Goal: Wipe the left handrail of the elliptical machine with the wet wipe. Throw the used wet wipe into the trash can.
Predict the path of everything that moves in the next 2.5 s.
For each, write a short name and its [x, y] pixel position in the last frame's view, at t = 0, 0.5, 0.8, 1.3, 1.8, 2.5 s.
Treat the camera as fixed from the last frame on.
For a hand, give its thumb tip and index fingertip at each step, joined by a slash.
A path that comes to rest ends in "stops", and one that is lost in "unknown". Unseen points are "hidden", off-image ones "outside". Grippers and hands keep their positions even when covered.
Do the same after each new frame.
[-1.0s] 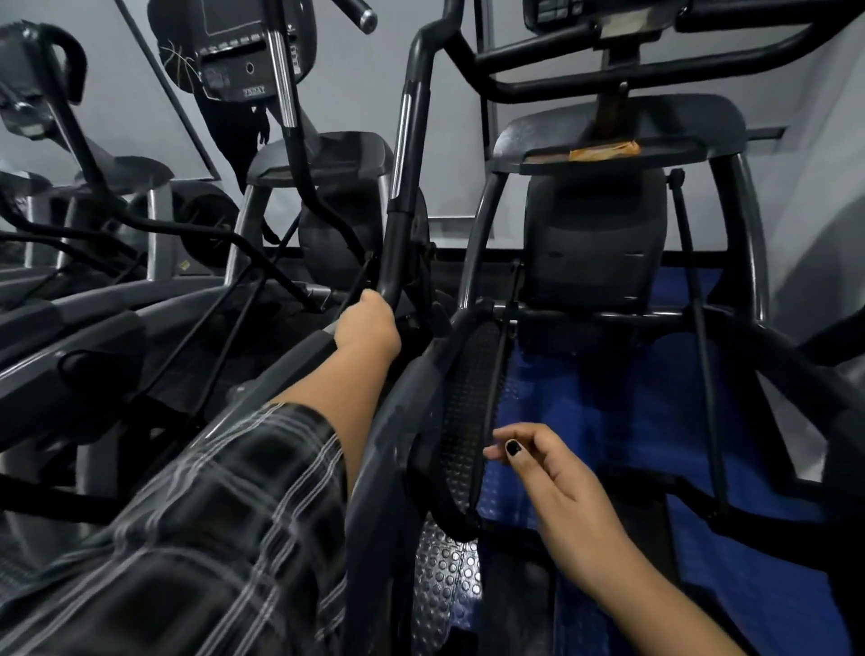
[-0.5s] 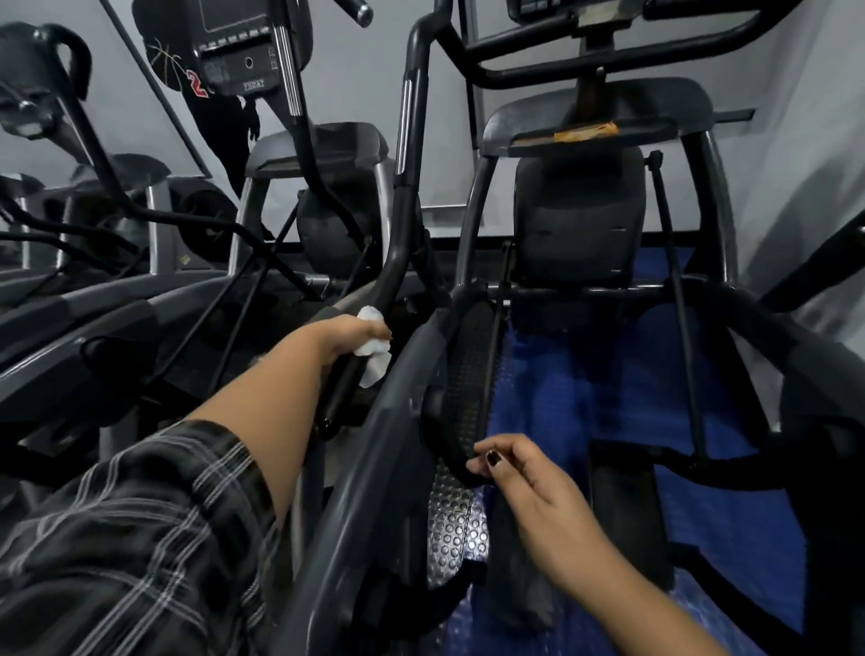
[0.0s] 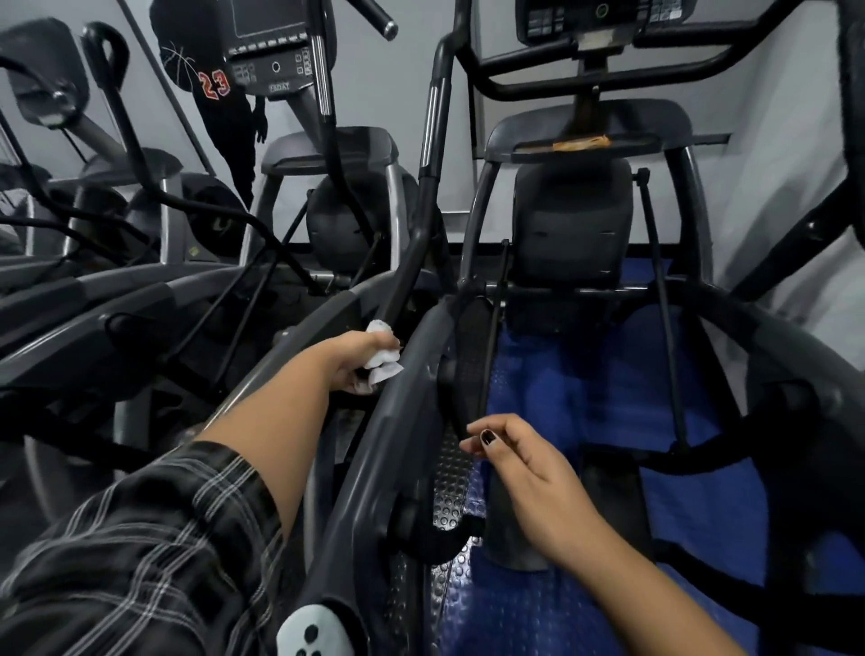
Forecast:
white wet wipe: [383, 352] [374, 361] [372, 386] [332, 485] [262, 590] outside
left hand: [394, 345]/[385, 349] [377, 332]/[381, 368] [370, 362]/[373, 384] [347, 465]/[325, 450] [262, 583]/[268, 566] outside
right hand: [485, 434]/[467, 432] [454, 493]/[429, 496] [433, 509]/[408, 515] [352, 525]/[361, 505] [295, 562]/[282, 552] [337, 607]/[321, 604]

